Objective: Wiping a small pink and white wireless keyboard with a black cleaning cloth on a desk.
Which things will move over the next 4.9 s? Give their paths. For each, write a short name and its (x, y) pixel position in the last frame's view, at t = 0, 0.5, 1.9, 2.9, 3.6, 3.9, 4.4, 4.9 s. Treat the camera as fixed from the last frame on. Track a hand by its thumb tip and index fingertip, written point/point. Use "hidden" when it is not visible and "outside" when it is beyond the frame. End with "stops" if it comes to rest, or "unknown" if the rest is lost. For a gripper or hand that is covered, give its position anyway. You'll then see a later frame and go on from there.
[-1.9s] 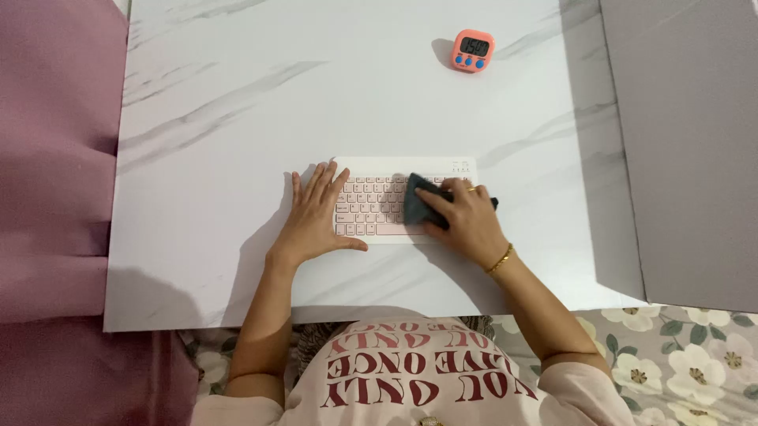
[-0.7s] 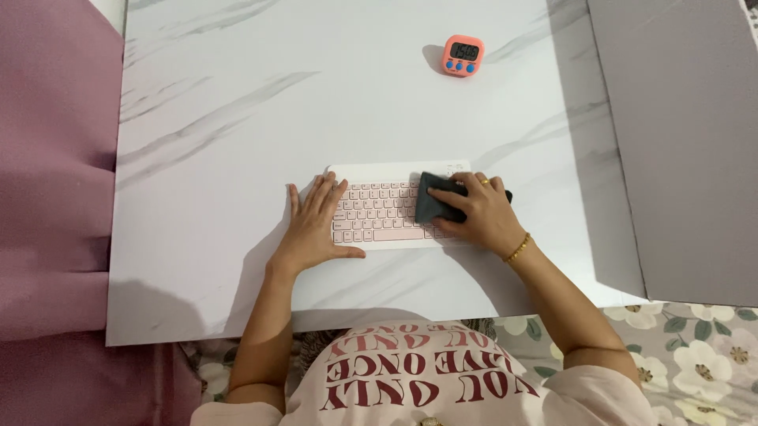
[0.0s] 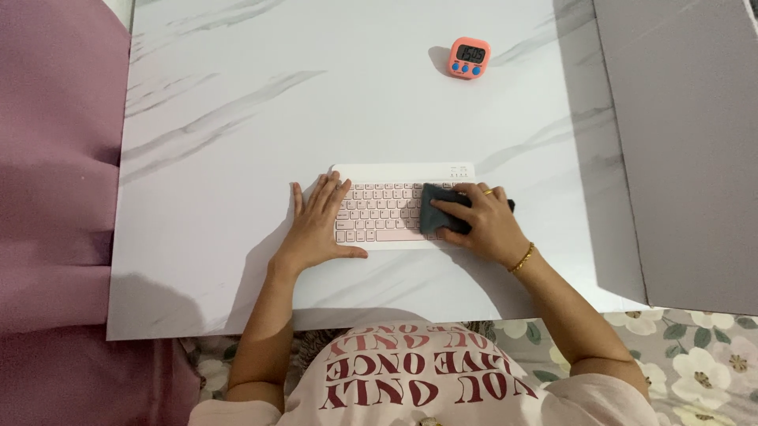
black cleaning cloth: (457, 209) (427, 193) (374, 210) (462, 195) (403, 206) (433, 210) (470, 198) (467, 189)
right hand: (441, 235)/(436, 207) (411, 216)/(408, 186) (369, 240)/(356, 211) (445, 221)/(441, 191) (389, 238)/(380, 204) (419, 240)/(411, 208) (453, 221)/(456, 187) (452, 212)/(455, 176)

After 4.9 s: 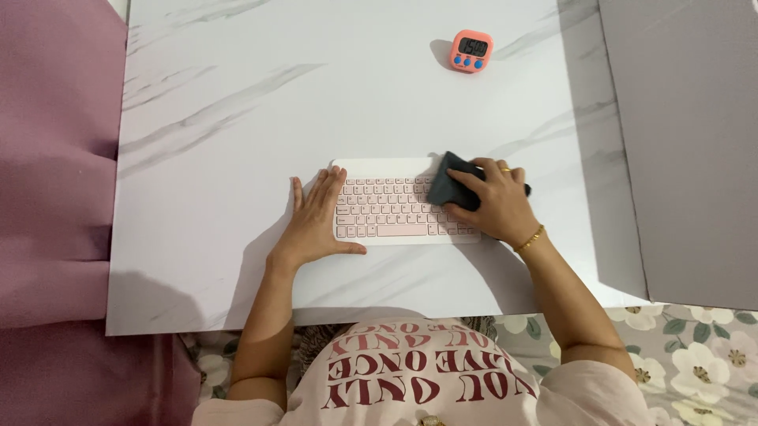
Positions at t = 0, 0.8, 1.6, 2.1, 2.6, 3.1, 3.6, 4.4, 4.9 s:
black cleaning cloth: (467, 185) (395, 193) (472, 195) (471, 196) (472, 221) (482, 211) (434, 204) (449, 202) (457, 196)
right hand: (450, 208)/(454, 172) (382, 222)/(370, 192) (457, 218)/(454, 186) (454, 219)/(451, 186) (457, 247)/(453, 214) (465, 238)/(460, 206) (421, 230)/(411, 199) (436, 232)/(425, 200) (442, 221)/(435, 191)

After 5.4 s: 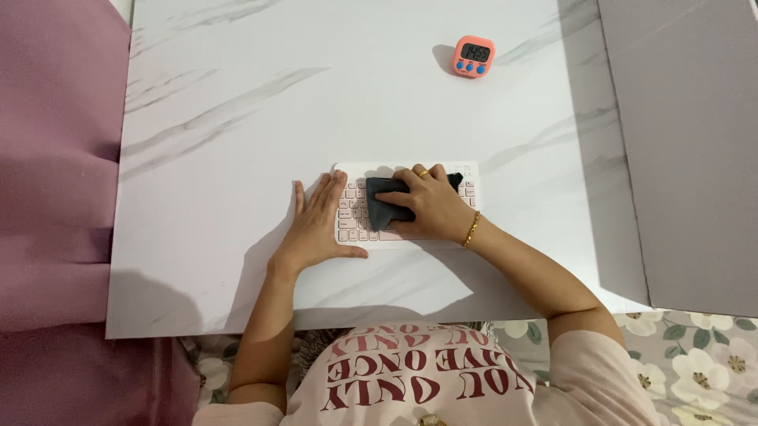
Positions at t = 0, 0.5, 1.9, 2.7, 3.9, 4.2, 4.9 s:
black cleaning cloth: (403, 201) (437, 197) (390, 202) (451, 196) (455, 200) (404, 195) (372, 215)
right hand: (393, 229)/(381, 198) (422, 226)/(413, 194) (383, 234)/(366, 203) (437, 226)/(427, 193) (441, 226)/(433, 194) (391, 224)/(381, 190) (367, 248)/(350, 219)

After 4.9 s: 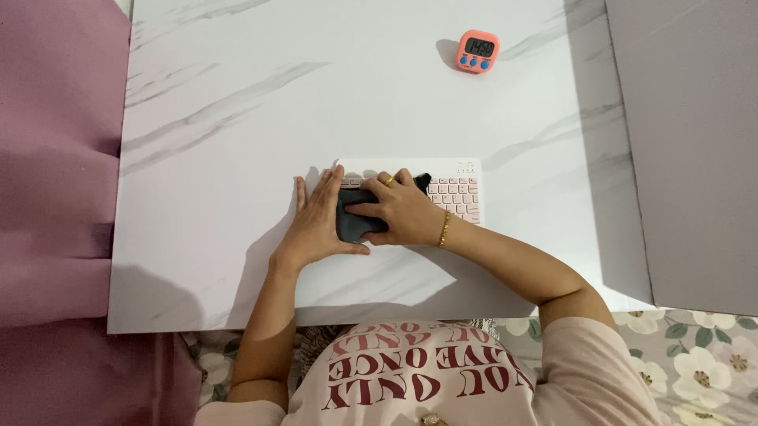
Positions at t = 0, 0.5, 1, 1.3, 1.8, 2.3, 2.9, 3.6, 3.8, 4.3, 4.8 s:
black cleaning cloth: (373, 209) (447, 219) (481, 206) (500, 188) (460, 180) (403, 173) (403, 174) (502, 188) (508, 207) (481, 236) (432, 209)
right hand: (368, 243)/(352, 213) (438, 251)/(422, 217) (466, 229)/(461, 200) (483, 204)/(479, 180) (444, 193)/(444, 171) (387, 192)/(382, 171) (387, 191)/(378, 171) (485, 199)/(481, 176) (494, 218)/(488, 197) (472, 252)/(458, 230) (420, 229)/(409, 206)

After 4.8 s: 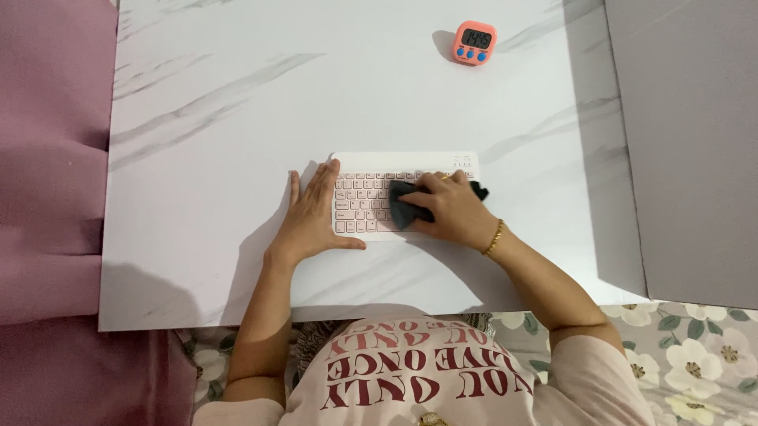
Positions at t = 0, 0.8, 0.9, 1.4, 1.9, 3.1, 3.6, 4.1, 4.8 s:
black cleaning cloth: (429, 202) (459, 218) (476, 217) (495, 197) (414, 187) (478, 201) (465, 187) (389, 187) (475, 189)
right hand: (417, 223)/(405, 199) (449, 244)/(435, 219) (465, 244)/(451, 218) (481, 214)/(477, 189) (405, 209)/(392, 185) (467, 224)/(454, 204) (454, 203)/(444, 181) (380, 210)/(366, 187) (462, 206)/(451, 182)

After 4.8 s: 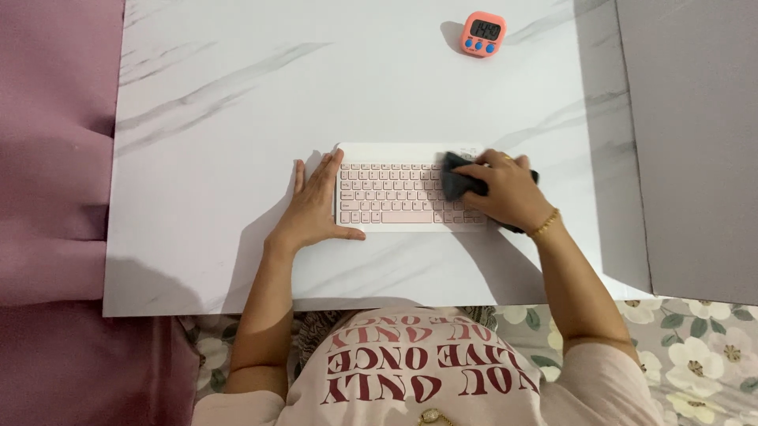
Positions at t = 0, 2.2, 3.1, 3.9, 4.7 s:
black cleaning cloth: (481, 182) (515, 205) (503, 203) (506, 201) (505, 197)
right hand: (466, 199)/(456, 175) outside/(660, 425) (485, 227)/(480, 193) (490, 217)/(483, 195) (490, 220)/(483, 196)

